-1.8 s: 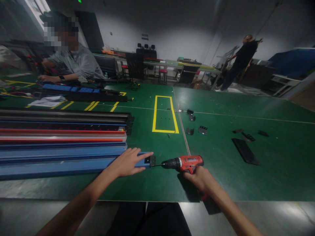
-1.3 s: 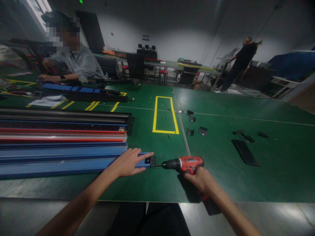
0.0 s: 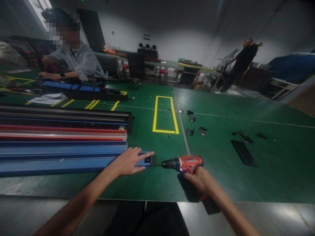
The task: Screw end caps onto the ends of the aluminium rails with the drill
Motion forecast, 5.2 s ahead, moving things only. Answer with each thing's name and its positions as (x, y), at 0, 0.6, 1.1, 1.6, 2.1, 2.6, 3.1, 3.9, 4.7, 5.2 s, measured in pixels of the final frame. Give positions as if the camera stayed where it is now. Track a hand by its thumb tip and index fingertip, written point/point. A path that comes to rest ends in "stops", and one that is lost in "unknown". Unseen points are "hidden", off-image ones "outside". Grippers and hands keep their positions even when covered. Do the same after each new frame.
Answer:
left hand: (144, 166)/(152, 152) (145, 166)/(150, 145) (145, 167)/(146, 151) stops

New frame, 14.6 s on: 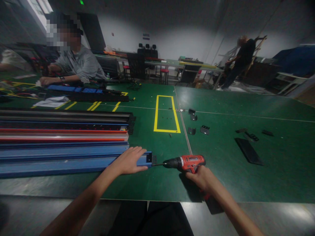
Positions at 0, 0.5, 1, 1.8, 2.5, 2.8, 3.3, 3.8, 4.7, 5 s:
red and black cordless drill: (190, 163) (190, 162) (190, 162) (189, 163) (192, 165) (200, 166) (204, 168) stops
small black screw: (170, 135) (170, 135) (170, 135) (170, 135) (170, 135) (170, 135) (170, 135) (168, 145) (163, 170) (165, 170)
left hand: (146, 168)/(146, 153) (146, 168)/(146, 153) (146, 167)/(146, 152) (145, 167)/(145, 152) (145, 167)/(145, 151) (145, 169)/(146, 151) (162, 139)/(164, 138) (170, 137)/(172, 140) (165, 167)/(163, 168) (167, 166)/(165, 167)
right hand: (188, 174)/(192, 177) (188, 173)/(192, 177) (188, 173)/(192, 177) (187, 174)/(193, 178) (190, 175)/(196, 180) (199, 177)/(205, 182) (201, 178)/(202, 181) (202, 178)/(203, 181) (201, 177)/(208, 185) (201, 176)/(207, 185)

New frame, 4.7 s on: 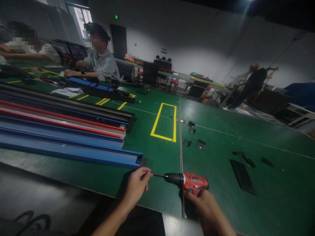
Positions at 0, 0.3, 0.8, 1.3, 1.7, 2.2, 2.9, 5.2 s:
red and black cordless drill: (192, 182) (192, 182) (193, 182) (193, 182) (193, 182) (193, 182) (193, 181) (179, 163)
small black screw: (150, 174) (152, 174) (152, 174) (152, 175) (153, 174) (154, 174) (154, 175) (145, 160)
right hand: (187, 191)/(192, 201) (187, 190)/(192, 201) (186, 190)/(192, 202) (186, 190)/(193, 203) (186, 190)/(192, 202) (186, 190)/(191, 202) (186, 190)/(192, 202) (173, 170)/(179, 176)

